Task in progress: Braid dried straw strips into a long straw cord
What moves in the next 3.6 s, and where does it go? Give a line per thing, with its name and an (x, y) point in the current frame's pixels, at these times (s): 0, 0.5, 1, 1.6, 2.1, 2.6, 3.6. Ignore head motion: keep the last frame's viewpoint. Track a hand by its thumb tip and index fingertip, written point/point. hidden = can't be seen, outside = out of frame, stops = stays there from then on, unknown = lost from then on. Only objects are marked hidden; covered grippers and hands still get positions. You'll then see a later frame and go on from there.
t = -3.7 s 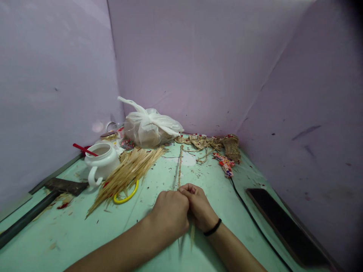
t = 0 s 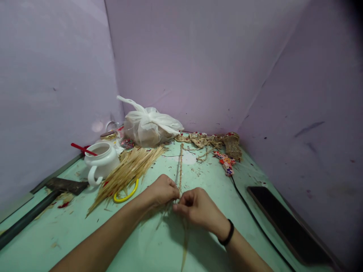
braided straw cord: (180, 173) (181, 173) (180, 174) (180, 173) (180, 173) (181, 174) (179, 165)
left hand: (177, 197)/(175, 198) (177, 197)/(177, 199) (175, 197)/(174, 203) (178, 198)/(177, 204) (176, 200)/(175, 201) (179, 199)/(175, 199) (184, 143)/(182, 147)
right hand: (177, 204)/(182, 210) (177, 193)/(183, 198) (179, 195)/(183, 197) (178, 197)/(180, 197) (180, 200)/(181, 200) (180, 207)/(183, 213) (175, 199)/(178, 201)

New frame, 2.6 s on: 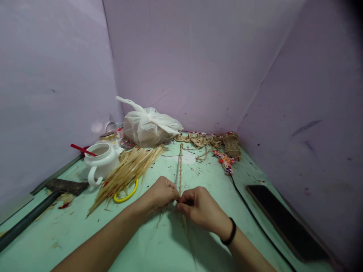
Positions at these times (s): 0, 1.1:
braided straw cord: (180, 173) (178, 165)
left hand: (178, 199)/(175, 199) (183, 142)/(181, 146)
right hand: (179, 206)/(182, 212) (174, 199)/(178, 200)

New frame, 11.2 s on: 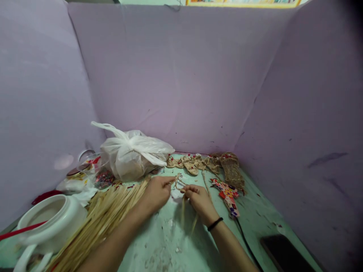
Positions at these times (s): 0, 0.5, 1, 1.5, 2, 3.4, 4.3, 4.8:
braided straw cord: (179, 182) (181, 182) (182, 181) (181, 190) (183, 184) (182, 184) (188, 204) (179, 190)
left hand: (170, 186)/(176, 184) (172, 203)/(183, 190) (179, 191)/(178, 196) (182, 194)/(184, 197) (180, 189)/(185, 188) (175, 192)/(185, 191) (175, 190)/(175, 191) (171, 167)/(172, 168)

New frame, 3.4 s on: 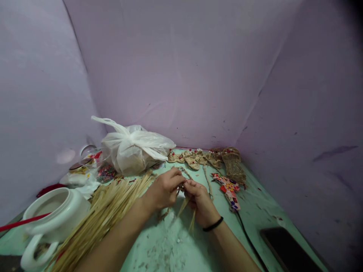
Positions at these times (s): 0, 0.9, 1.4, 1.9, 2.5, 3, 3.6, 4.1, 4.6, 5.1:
braided straw cord: (183, 178) (189, 197) (180, 184) (220, 186) (210, 178) (210, 176) (208, 176) (207, 176) stops
left hand: (176, 185)/(186, 184) (176, 183)/(176, 185) (172, 162)/(173, 163) (224, 155)/(229, 157) (173, 164)/(174, 165) (176, 170)/(174, 178) (170, 184)/(170, 187) (169, 190)/(169, 194) (173, 181)/(173, 181) (173, 177)/(172, 180)
right hand: (182, 183)/(185, 187) (182, 185)/(189, 197) (178, 164)/(177, 172) (218, 149)/(222, 159) (179, 167)/(180, 174) (177, 173)/(177, 180) (180, 176)/(180, 181) (180, 182)/(177, 185) (180, 174)/(177, 176) (173, 202)/(177, 194)

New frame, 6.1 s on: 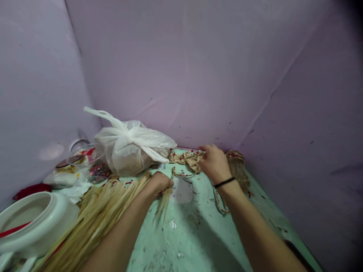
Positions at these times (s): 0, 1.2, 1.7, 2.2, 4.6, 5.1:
braided straw cord: (199, 172) (210, 173) stops
left hand: (173, 185)/(171, 187) (175, 182)/(172, 184) (174, 181)/(174, 183) (174, 182)/(170, 178) unknown
right hand: (202, 161)/(197, 155) (176, 179)/(177, 181) (176, 181)/(178, 183) (179, 182)/(180, 184) stops

